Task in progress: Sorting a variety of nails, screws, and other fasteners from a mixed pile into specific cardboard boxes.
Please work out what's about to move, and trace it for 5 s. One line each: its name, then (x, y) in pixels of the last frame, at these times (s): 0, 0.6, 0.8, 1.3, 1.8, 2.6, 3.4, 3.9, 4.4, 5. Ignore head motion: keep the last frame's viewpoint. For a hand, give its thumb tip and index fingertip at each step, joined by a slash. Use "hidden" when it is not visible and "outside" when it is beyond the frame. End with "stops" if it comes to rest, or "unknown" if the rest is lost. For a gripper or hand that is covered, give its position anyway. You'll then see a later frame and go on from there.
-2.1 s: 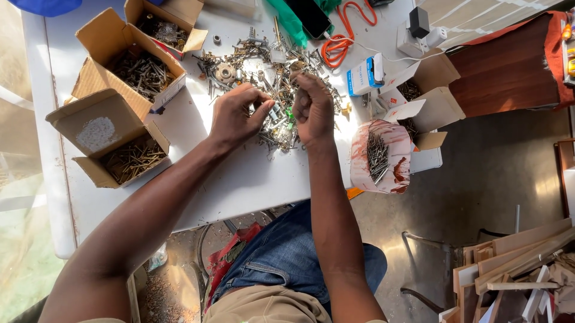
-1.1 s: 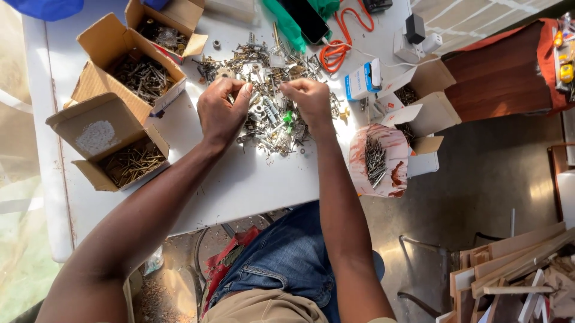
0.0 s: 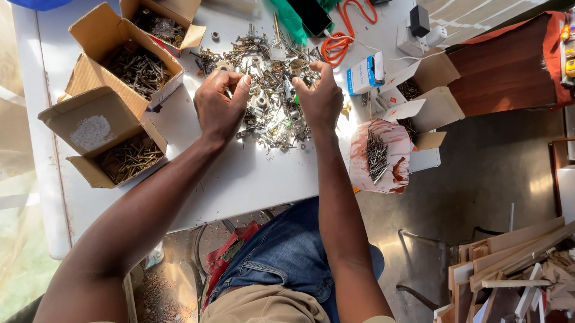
small bunch of thin nails: hidden hidden hidden hidden hidden (306, 102) (394, 149) hidden hidden hidden
left hand: (245, 76)/(246, 82) (239, 70)/(241, 77) (240, 70)/(243, 77) (238, 73)/(241, 79) (245, 77)/(245, 84) (243, 75)/(244, 83) (253, 83)/(249, 89) (252, 89)/(249, 95) (251, 92)/(248, 98) (250, 86)/(249, 93)
right hand: (300, 82)/(313, 67) (276, 85)/(277, 79) (285, 87)/(288, 76) (267, 106)/(272, 107) (282, 95)/(288, 84) (309, 101)/(305, 104) (397, 136)/(389, 144) (365, 298)/(352, 302) (292, 266)/(294, 280) (329, 133)/(341, 153)

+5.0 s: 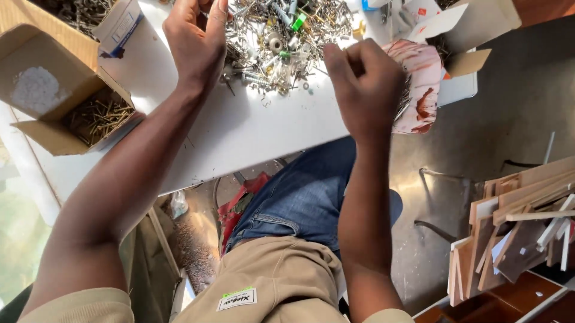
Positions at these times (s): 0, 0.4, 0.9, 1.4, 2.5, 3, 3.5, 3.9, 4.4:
small clear plastic bag: hidden hidden hidden hidden hidden hidden (235, 24) (268, 36) (267, 36)
left hand: (223, 2)/(224, 13) outside (218, 0)/outside (213, 2)/outside outside outside (225, 7)/(222, 6) (265, 27)/(258, 32) (263, 24)/(255, 33)
right hand: (330, 57)/(347, 84) (318, 47)/(321, 44) (290, 38)/(288, 40) (352, 58)/(357, 37) (303, 37)/(309, 46) (306, 44)/(297, 39) (305, 46)/(299, 63) (311, 30)/(280, 37) (290, 19)/outside

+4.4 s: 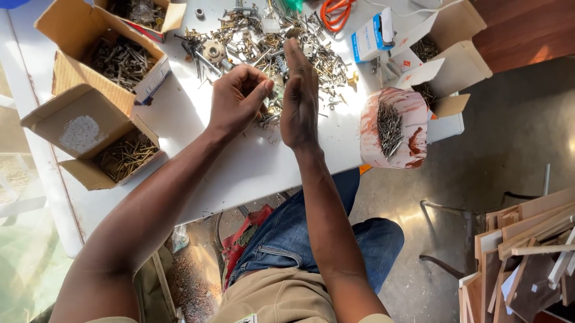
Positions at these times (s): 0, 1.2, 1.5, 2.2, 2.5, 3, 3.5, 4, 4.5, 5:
small clear plastic bag: (277, 90) (251, 64) (253, 66) (268, 80) (266, 85) (266, 77) (261, 73) (270, 76) (216, 34) (134, 9)
left hand: (273, 81)/(267, 87) (244, 62)/(240, 69) (246, 64)/(242, 72) (257, 72)/(256, 69) (260, 72)/(261, 70) (259, 71)/(261, 71) (250, 67)/(249, 66) (267, 77)/(261, 70) (221, 56)/(225, 68) (196, 61)/(206, 64)
right hand: (297, 78)/(285, 44) (322, 97)/(325, 88) (314, 114)/(319, 109) (291, 99)/(289, 96) (277, 91)/(274, 85) (271, 87)/(268, 82) (284, 94)/(282, 88) (272, 84)/(272, 84) (216, 27)/(220, 32) (279, 73)/(277, 69)

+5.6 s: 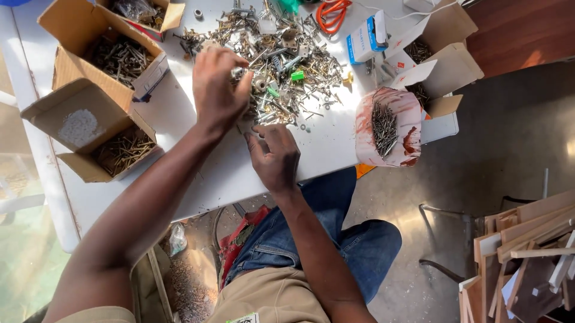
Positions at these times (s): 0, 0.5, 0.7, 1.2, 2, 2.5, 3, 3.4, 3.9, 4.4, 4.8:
long silver screw: hidden hidden hidden hidden hidden hidden (314, 90) (310, 93) (345, 75) (385, 54) (384, 55)
left hand: (246, 72)/(242, 65) (249, 80)/(245, 78) (240, 68)/(235, 67) (229, 57)/(226, 57) (278, 116)/(280, 91) (274, 112)/(276, 92) stops
right hand: (251, 133)/(255, 129) (264, 103)/(267, 102) (262, 57)/(259, 43) (286, 43)/(286, 40) (309, 103)/(310, 97) (312, 89)/(315, 89) (304, 99)/(307, 99) (303, 103)/(313, 110) (313, 88)/(317, 95) (392, 46)/(391, 52) (392, 49)/(388, 51)

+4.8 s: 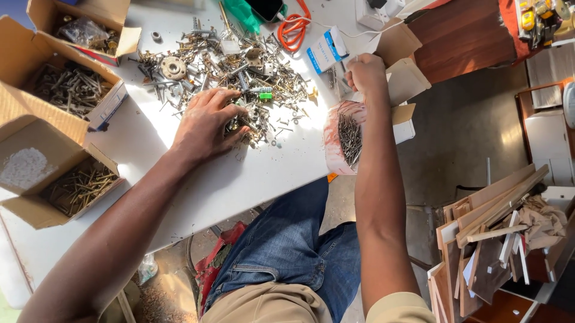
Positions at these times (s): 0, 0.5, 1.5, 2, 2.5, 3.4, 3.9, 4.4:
left hand: (248, 129)/(247, 115) (248, 128)/(248, 114) (240, 124)/(240, 114) (230, 112)/(229, 106) (228, 109)/(228, 102) (220, 98)/(222, 99) stops
right hand: (353, 67)/(350, 68) (304, 93)/(305, 92) (291, 107)/(290, 105) (273, 98)/(272, 96) (305, 123)/(307, 121) (268, 95)/(270, 86) (245, 114)/(250, 112) (301, 118)/(298, 112)

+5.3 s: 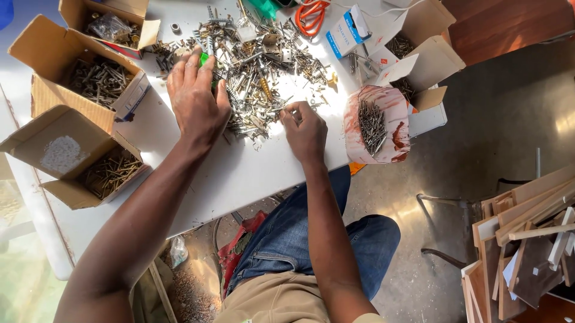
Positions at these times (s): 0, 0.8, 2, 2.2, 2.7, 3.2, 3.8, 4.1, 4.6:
bright green plastic block: (205, 59) (192, 64) (159, 55) (164, 53) (163, 53) (163, 53) (177, 52) (184, 47) (188, 53)
left hand: (223, 83)/(211, 56) (216, 80)/(221, 76) (184, 64)/(174, 53) (175, 62)/(166, 44) (171, 62)/(179, 47) (167, 64)/(167, 47) (174, 61)/(179, 48) (178, 59)/(183, 49) (181, 61)/(186, 50)
right hand: (284, 113)/(287, 116) (248, 83)/(254, 89) (243, 95)/(248, 81) (215, 110)/(221, 84) (262, 89)/(262, 85) (226, 97)/(220, 73) (247, 71)/(257, 49) (246, 76)/(258, 54) (226, 114)/(228, 95)

